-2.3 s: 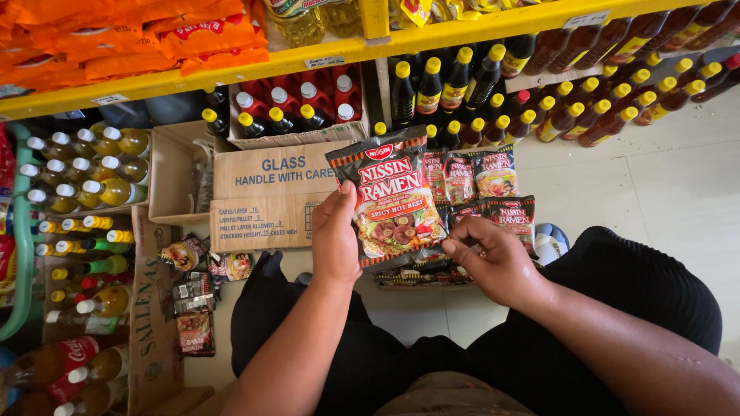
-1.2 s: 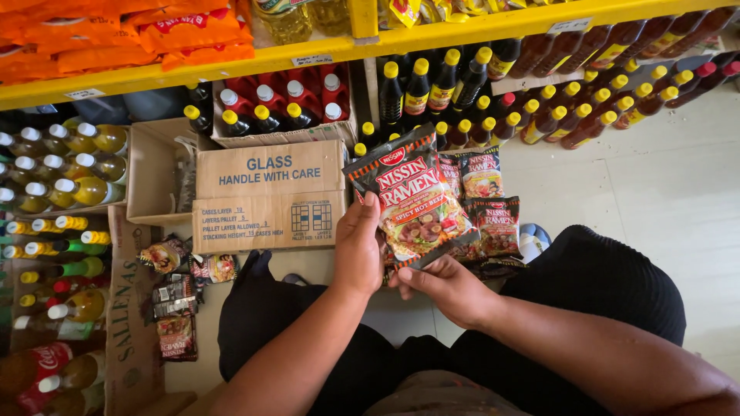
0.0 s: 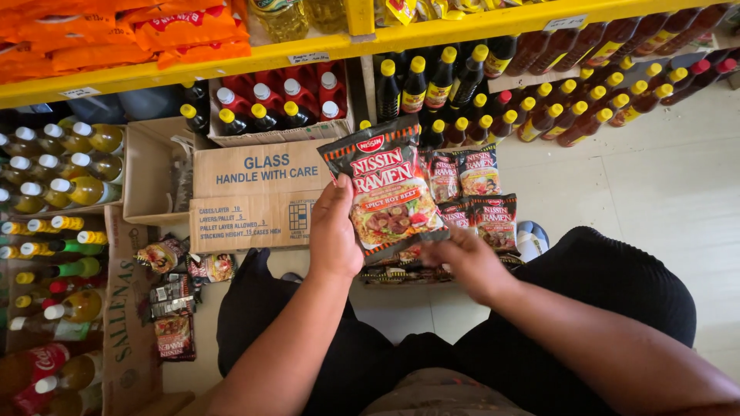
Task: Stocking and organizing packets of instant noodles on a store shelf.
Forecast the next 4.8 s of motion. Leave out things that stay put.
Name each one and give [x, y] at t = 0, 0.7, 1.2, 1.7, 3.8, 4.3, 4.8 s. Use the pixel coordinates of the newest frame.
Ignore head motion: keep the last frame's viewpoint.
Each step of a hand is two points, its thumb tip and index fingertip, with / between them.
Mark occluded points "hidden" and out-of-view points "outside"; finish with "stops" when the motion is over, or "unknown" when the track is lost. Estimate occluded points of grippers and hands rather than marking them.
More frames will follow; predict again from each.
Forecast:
red and black Nissin Ramen packet: [385, 192] [393, 195] [390, 197] [396, 195] [471, 172] stops
red and black Nissin Ramen packet: [170, 294] [170, 294] [170, 294] [170, 294] [170, 294] [170, 294] [180, 278]
left hand: [340, 180]/[364, 173] [348, 183]/[372, 178] [348, 183]/[368, 180] [358, 185]/[379, 182] [212, 273]/[211, 264] [235, 295]/[233, 293] [182, 276]/[180, 268]
right hand: [429, 251]/[415, 248] [428, 250]/[420, 240] [428, 258]/[427, 252] [441, 235]/[437, 204] unknown

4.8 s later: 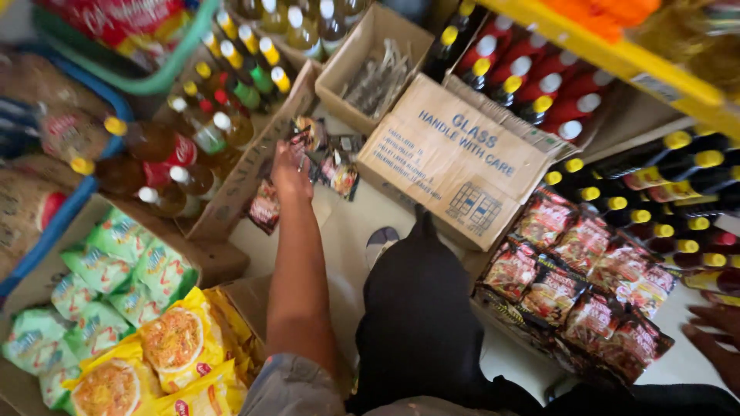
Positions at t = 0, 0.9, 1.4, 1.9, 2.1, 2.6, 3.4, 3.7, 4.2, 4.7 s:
red and black Nissin Ramen packet: [296, 156] outside [717, 319] [709, 270] [708, 269] [710, 289] [639, 287] [634, 287] [629, 282] [632, 279]
left hand: [282, 149]/[281, 140] [708, 338]/[715, 290] [642, 304]/[621, 268] [627, 260]/[615, 238] [627, 260]/[619, 238] [635, 280]/[625, 253] [592, 212]/[573, 189] [595, 210]/[575, 190] [609, 207]/[585, 187] [600, 193]/[585, 177]
right hand: [677, 324]/[683, 306] [652, 312]/[677, 260] [668, 304]/[638, 277] [647, 304]/[640, 310] [645, 303]/[643, 315] [665, 306]/[670, 270] [637, 299]/[643, 294] [621, 294]/[632, 282] [615, 290]/[632, 282] [597, 281]/[639, 270]

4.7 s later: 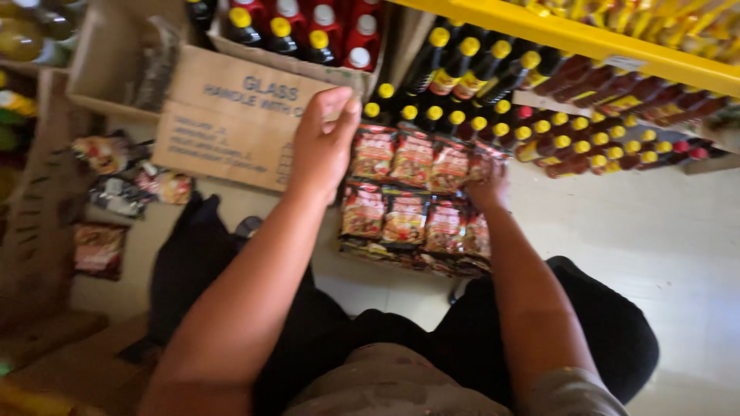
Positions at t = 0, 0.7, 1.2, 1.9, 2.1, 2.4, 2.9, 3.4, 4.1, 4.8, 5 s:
red and black Nissin Ramen packet: [99, 250] [99, 250] [99, 250] [119, 231] [96, 231] outside [366, 231] [487, 221] [385, 202] [373, 220] [382, 220]
left hand: [355, 105]/[347, 94] [42, 106]/[45, 72] [178, 256]/[161, 252] [145, 258]/[150, 257] [125, 246]/[130, 245] [55, 206]/[56, 212] [316, 176]/[308, 173] [444, 198]/[442, 167] [376, 209]/[361, 189] [350, 106]/[321, 62] outside
right hand: [464, 181]/[493, 157] [500, 198]/[500, 186] [510, 191]/[509, 181] unknown

